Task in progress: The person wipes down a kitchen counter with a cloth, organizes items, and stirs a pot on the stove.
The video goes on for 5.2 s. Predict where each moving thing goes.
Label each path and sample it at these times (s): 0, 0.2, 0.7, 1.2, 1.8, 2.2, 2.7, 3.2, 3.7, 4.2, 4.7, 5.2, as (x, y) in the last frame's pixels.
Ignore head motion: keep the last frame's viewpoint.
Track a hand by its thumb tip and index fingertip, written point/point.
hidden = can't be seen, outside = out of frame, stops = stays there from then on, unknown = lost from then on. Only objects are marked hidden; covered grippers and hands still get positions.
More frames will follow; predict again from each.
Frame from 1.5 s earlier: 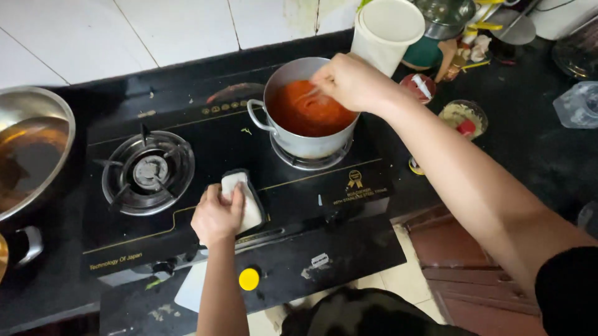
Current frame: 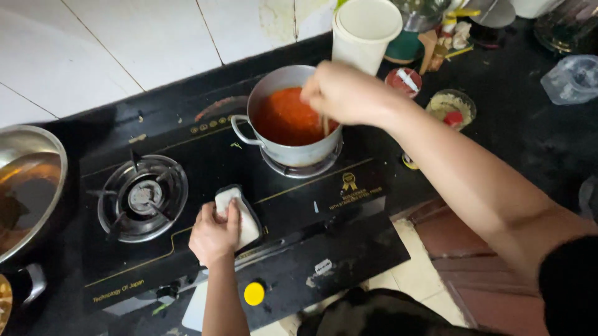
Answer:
pair of wooden chopsticks: (323, 121) (323, 115) (315, 124) (307, 129) (276, 128) (277, 101) (283, 100) (283, 102) (279, 102) (304, 85) (285, 79) (310, 56)
right hand: (315, 94)/(311, 101) (314, 93)/(318, 105) (306, 97)/(302, 106) (297, 108)/(299, 117) (273, 113)/(274, 116) (278, 96)/(287, 108) (287, 98)/(280, 98) (290, 96)/(287, 101) (285, 96)/(278, 97) (300, 76)/(290, 67) (282, 68)/(270, 59) (314, 41)/(304, 37)

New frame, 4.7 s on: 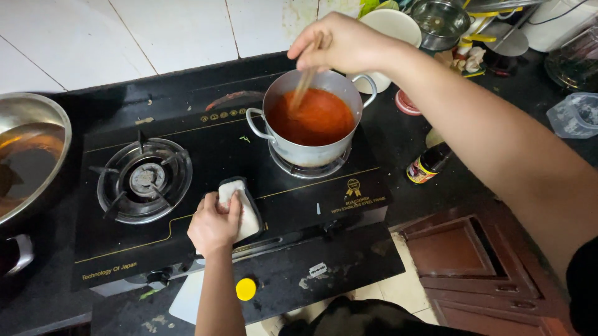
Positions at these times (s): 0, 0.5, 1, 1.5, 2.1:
pair of wooden chopsticks: (306, 78) (332, 59) (344, 81) (363, 82) (362, 82)
right hand: (304, 67)/(293, 58) (338, 45)/(328, 40) (347, 67)/(333, 61) (372, 65)/(350, 66) (369, 64)/(349, 65)

